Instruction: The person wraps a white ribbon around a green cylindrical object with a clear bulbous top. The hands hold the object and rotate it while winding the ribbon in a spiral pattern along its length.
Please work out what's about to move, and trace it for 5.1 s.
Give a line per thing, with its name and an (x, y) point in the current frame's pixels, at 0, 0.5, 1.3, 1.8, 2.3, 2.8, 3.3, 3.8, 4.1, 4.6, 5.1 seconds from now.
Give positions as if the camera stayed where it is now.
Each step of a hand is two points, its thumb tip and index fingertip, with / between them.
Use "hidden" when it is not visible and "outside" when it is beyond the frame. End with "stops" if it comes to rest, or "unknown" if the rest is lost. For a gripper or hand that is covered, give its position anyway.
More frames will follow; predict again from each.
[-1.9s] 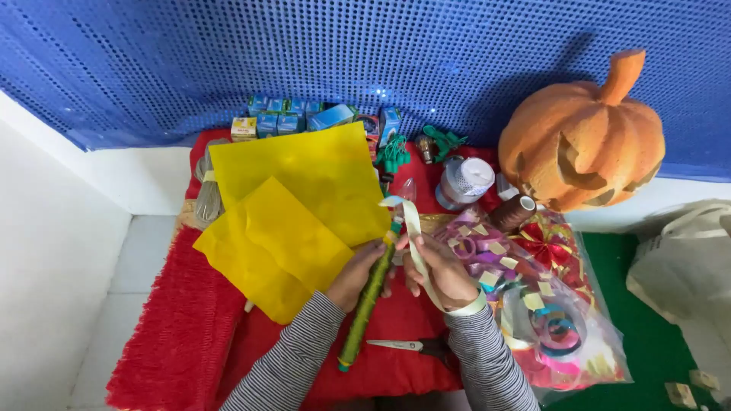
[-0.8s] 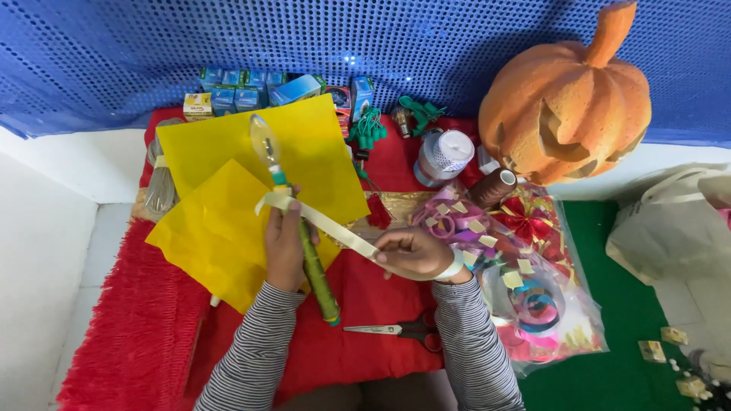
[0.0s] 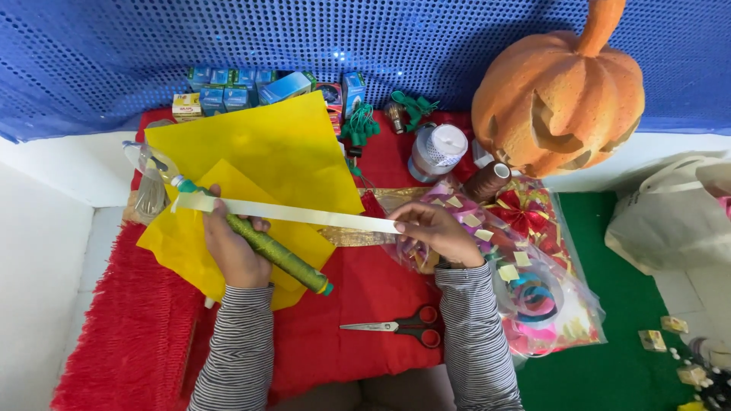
green wrapped stick with clear bulb: (234, 223) (231, 224) (308, 238) (329, 249) (341, 255) (339, 256) (334, 256) stops
white ribbon: (314, 217) (305, 209) (360, 265) (351, 247) (360, 241) (335, 225) (347, 221) (353, 218) (354, 220) (359, 223) (364, 225)
left hand: (217, 202)/(217, 185) (213, 203)/(215, 187) (320, 215)/(322, 198) (340, 223)/(342, 205) (357, 237)/(359, 222) (341, 221)/(353, 235) (329, 215)/(346, 234) (324, 213)/(348, 231) (322, 212)/(347, 229) (322, 211)/(339, 232) (323, 211)/(342, 232)
right hand: (397, 229)/(388, 219) (417, 205)/(408, 195) (419, 189)/(417, 180) (345, 245)/(349, 231) (359, 229)/(359, 224) (352, 237)/(356, 233) (368, 219)/(368, 222) (376, 215)/(375, 217) (374, 217)/(374, 220) (382, 219)/(380, 219) (389, 223)/(387, 225)

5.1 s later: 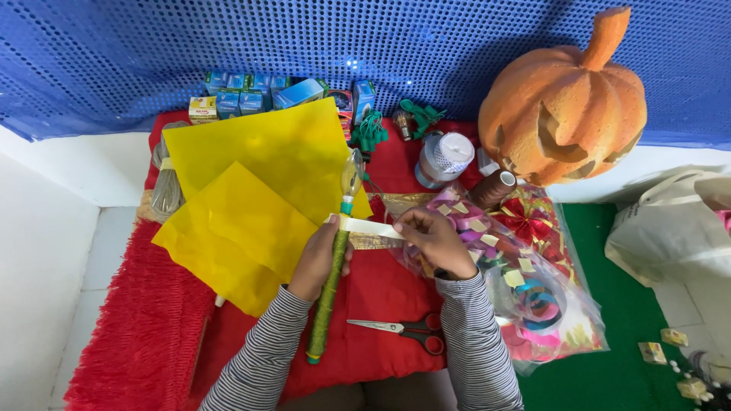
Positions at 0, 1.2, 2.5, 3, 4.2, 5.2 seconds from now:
green wrapped stick with clear bulb: (337, 257) (356, 263) (358, 261) (353, 260) (357, 259) (360, 264)
white ribbon: (372, 228) (370, 237) (387, 234) (364, 237) (371, 239) (374, 243)
left hand: (334, 214)/(350, 234) (357, 237)/(371, 235) (357, 240)/(372, 240) (349, 240)/(367, 237) (355, 236)/(372, 235) (360, 241)/(377, 235)
right hand: (398, 227)/(395, 228) (376, 234)/(376, 228) (391, 232)/(387, 225) (378, 240)/(372, 226) (379, 236)/(375, 214) (376, 241)/(373, 228)

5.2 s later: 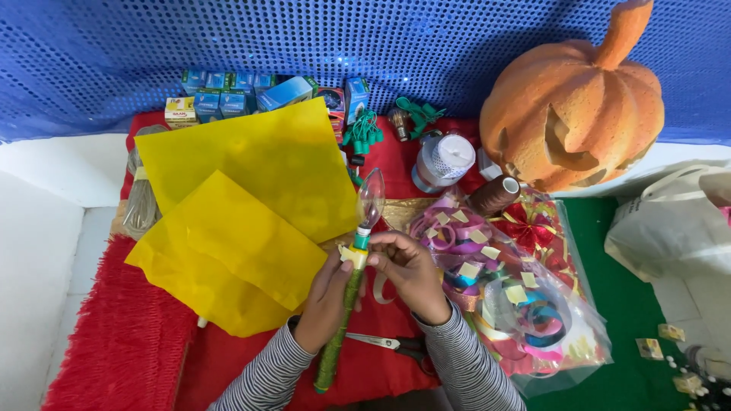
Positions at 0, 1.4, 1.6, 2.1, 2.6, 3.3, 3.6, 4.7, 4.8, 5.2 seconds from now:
green wrapped stick with clear bulb: (353, 283) (359, 289) (360, 289) (364, 291) (366, 295) (365, 295) (366, 295) (360, 292) stops
white ribbon: (368, 260) (378, 269) (376, 272) (391, 270) (394, 272) (397, 289) stops
left hand: (352, 260)/(371, 251) (354, 266)/(368, 269) (356, 268)/(368, 271) (361, 271)/(371, 269) (367, 274)/(364, 274) (364, 267)/(362, 278) (363, 267)/(364, 278) (351, 259)/(354, 260) stops
right hand: (370, 257)/(367, 243) (376, 260)/(365, 253) (378, 272)/(365, 248) (371, 269)/(364, 252) (372, 267)/(360, 255) (375, 271)/(364, 260) (376, 273)/(363, 259) (372, 263)/(361, 252) stops

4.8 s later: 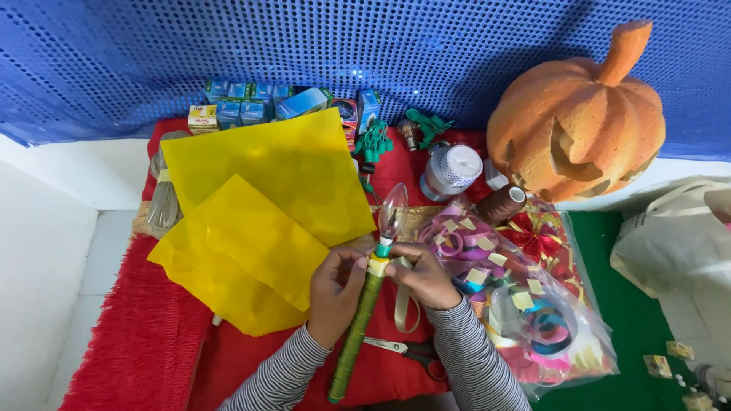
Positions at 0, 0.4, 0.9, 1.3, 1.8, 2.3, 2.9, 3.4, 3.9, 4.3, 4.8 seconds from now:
left hand: (362, 262)/(364, 261) (361, 261)/(364, 263) (362, 262)/(364, 266) (362, 259)/(368, 270) (359, 255)/(380, 259) (364, 253)/(383, 259) (367, 260)/(392, 277) (372, 263)/(401, 278) (388, 278)/(383, 270) (390, 281)/(375, 258) (388, 278)/(374, 256)
right hand: (382, 266)/(371, 254) (385, 265)/(371, 258) (383, 268)/(371, 258) (383, 267)/(368, 256) (378, 264)/(367, 254) (379, 265)/(368, 256) (384, 272)/(365, 260) (389, 277)/(374, 261) (396, 263)/(381, 249) (397, 260)/(383, 244) (395, 257)/(382, 246)

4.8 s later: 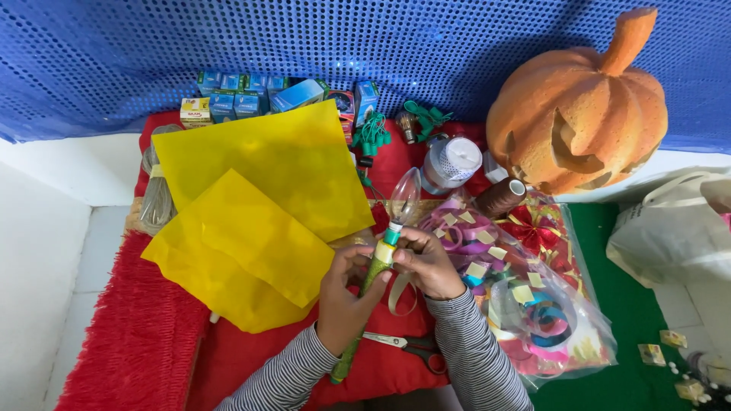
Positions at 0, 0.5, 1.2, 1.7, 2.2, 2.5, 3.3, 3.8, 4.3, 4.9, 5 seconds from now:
green wrapped stick with clear bulb: (376, 277) (374, 279) (368, 279) (366, 277) (367, 278) (368, 279) (370, 280) (370, 283) (371, 285) (367, 292) (367, 291)
white ribbon: (401, 279) (408, 276) (408, 274) (391, 254) stops
left hand: (387, 274)/(373, 251) (377, 270)/(374, 251) (381, 269)/(382, 251) (363, 256)/(367, 230) (364, 257)/(367, 230) (363, 257)/(368, 230) (366, 258)/(374, 233) (368, 259)/(368, 259) (367, 261)/(369, 257) (367, 263)/(377, 263) (368, 261)/(375, 260)
right hand: (394, 252)/(381, 241) (394, 254)/(386, 239) (385, 251)/(389, 248) (390, 248)/(387, 247) (392, 245)/(390, 247) (390, 248)/(389, 249) (393, 247)/(393, 250) (394, 248)/(392, 251) stops

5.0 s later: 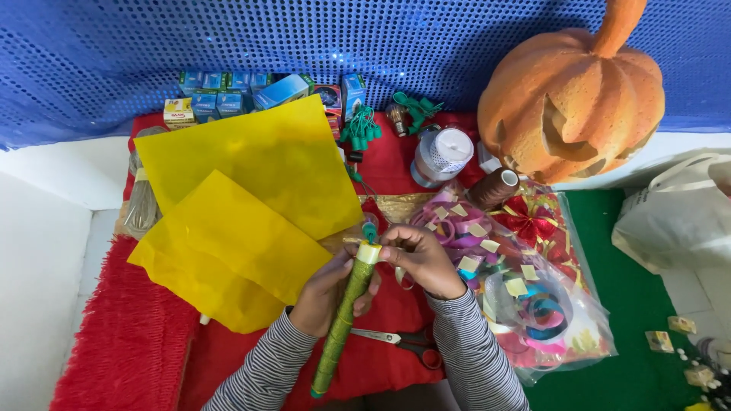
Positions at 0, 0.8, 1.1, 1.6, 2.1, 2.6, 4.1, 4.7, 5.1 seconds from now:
green wrapped stick with clear bulb: (355, 290) (351, 286) (351, 287) (353, 280) (352, 278) (346, 280) (341, 282) (347, 302) (347, 302)
white ribbon: (380, 256) (380, 256) (378, 258) (378, 256) (380, 248) (375, 240) (375, 255) (381, 269) (379, 270)
left hand: (355, 259)/(363, 258) (348, 255)/(360, 237) (347, 254)/(361, 244) (369, 264)/(351, 247) (358, 256)/(352, 237) (349, 251)/(347, 228) (357, 255)/(358, 238) (375, 265)/(375, 280) (373, 268)/(379, 276)
right hand: (378, 250)/(379, 253) (374, 244)/(365, 239) (370, 243)/(356, 237) (374, 239)/(362, 230) (374, 234)/(367, 228) (380, 234)/(379, 239) (366, 240)/(367, 244) (369, 228)/(369, 251) (387, 221)/(385, 240)

